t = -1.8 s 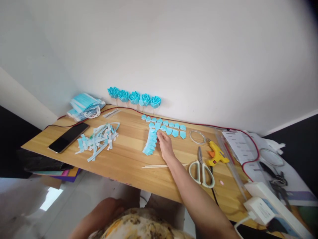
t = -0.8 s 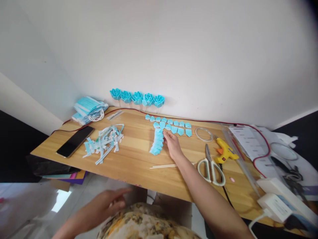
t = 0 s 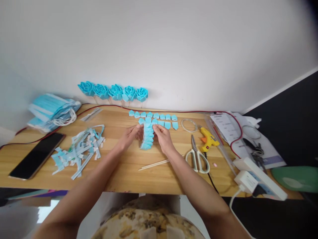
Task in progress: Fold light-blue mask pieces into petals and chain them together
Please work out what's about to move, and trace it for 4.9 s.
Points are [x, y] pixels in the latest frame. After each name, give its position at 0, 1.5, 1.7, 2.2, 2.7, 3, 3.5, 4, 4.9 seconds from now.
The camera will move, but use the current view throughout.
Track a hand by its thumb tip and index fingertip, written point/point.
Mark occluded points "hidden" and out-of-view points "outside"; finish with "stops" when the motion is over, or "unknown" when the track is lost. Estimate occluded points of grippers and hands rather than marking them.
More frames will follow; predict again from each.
light-blue petal chain strip: [148, 135] [144, 135] [143, 132] [144, 125] [144, 131] [145, 133] [144, 128] [145, 130] [144, 125]
left hand: [142, 125]/[146, 131] [140, 125]/[139, 131] [139, 124]/[138, 130] [144, 122]/[140, 127] [142, 126]/[141, 132] [143, 128]/[139, 135] [139, 121]/[139, 131] [143, 127]/[140, 134] [142, 125]/[140, 131]
right hand: [154, 126]/[152, 132] [156, 124]/[148, 125] [150, 124]/[146, 126] [149, 119]/[148, 122] [150, 122]/[149, 128] [150, 123]/[151, 130] [148, 125]/[147, 128] [148, 124]/[150, 131] [148, 124]/[147, 127]

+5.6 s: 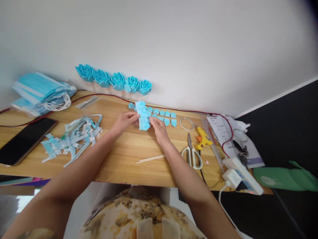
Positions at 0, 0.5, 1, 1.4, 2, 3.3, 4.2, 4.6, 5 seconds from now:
light-blue petal chain strip: [143, 117] [145, 120] [144, 116] [145, 114] [146, 110] [148, 110] [147, 115] [143, 119] [144, 119]
left hand: [142, 116]/[139, 122] [144, 119]/[141, 124] [141, 117]/[140, 120] [144, 120]/[144, 115] [144, 120]/[144, 110] [145, 122]/[144, 106] [143, 116]/[144, 123] [135, 109]/[139, 118] [139, 113]/[137, 119]

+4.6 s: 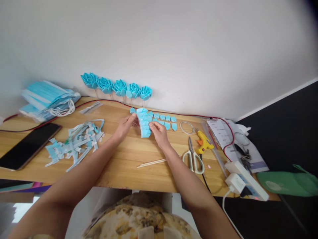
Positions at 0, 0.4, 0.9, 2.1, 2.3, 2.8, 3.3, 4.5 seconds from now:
light-blue petal chain strip: [144, 123] [145, 123] [147, 130] [146, 124] [146, 125] [142, 119] [144, 118] [140, 115]
left hand: [136, 114]/[140, 122] [140, 117]/[138, 124] [146, 123]/[141, 130] [144, 119]/[141, 127] [146, 122]/[141, 127] [139, 116]/[137, 122] [139, 115]/[143, 124] [141, 119]/[138, 124]

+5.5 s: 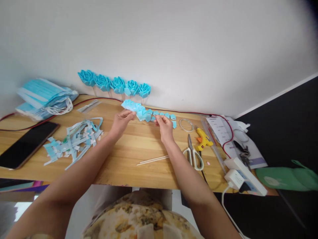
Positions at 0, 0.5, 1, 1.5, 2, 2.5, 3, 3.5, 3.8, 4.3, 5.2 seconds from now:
light-blue petal chain strip: [136, 110] [145, 112] [139, 135] stops
light-blue mask petal piece: [167, 123] [167, 123] [167, 122] [167, 121] [166, 120] [151, 129] [150, 127] [149, 124] [150, 124] [151, 126] [150, 122]
left hand: [136, 113]/[135, 119] [145, 119]/[146, 119] [124, 130]/[123, 133] [151, 119]/[150, 125] [146, 120]/[145, 125] [150, 127]/[147, 131] [149, 126]/[146, 131] [149, 124]/[145, 129] [149, 126]/[144, 131] [149, 128]/[144, 131] [149, 125]/[145, 130]
right hand: [157, 116]/[154, 119] [153, 118]/[151, 120] [155, 118]/[152, 118] [166, 125]/[167, 125] [169, 123]/[168, 125] [156, 127]/[155, 130] [153, 122]/[155, 130] [152, 124]/[155, 131] [155, 122]/[153, 129] [157, 120]/[154, 127] [151, 125]/[154, 131]

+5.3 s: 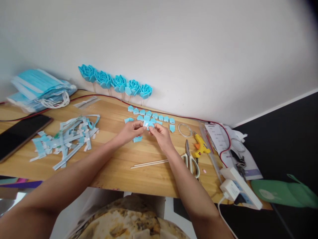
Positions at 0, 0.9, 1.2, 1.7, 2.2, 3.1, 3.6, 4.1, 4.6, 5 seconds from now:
light-blue mask petal piece: [148, 124] [150, 130] [149, 132] [148, 126] [148, 126] [148, 132] [148, 127] stops
left hand: [147, 127]/[142, 132] [148, 133]/[144, 135] [148, 135]/[143, 137] [148, 128]/[142, 134] [146, 126]/[141, 132] [149, 132]/[144, 136] [147, 129]/[144, 130] [149, 129]/[143, 129] [150, 132]/[144, 133] [144, 121]/[139, 125]

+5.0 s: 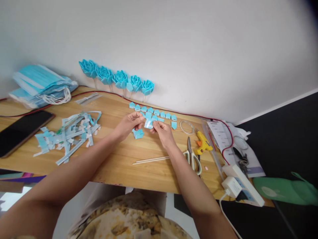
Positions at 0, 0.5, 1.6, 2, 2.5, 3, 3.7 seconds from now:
left hand: [147, 117]/[141, 122] [151, 124]/[144, 126] [147, 124]/[148, 124] [146, 125]/[148, 126] [146, 125]/[148, 126] [145, 126]/[147, 127] [145, 119]/[145, 122]

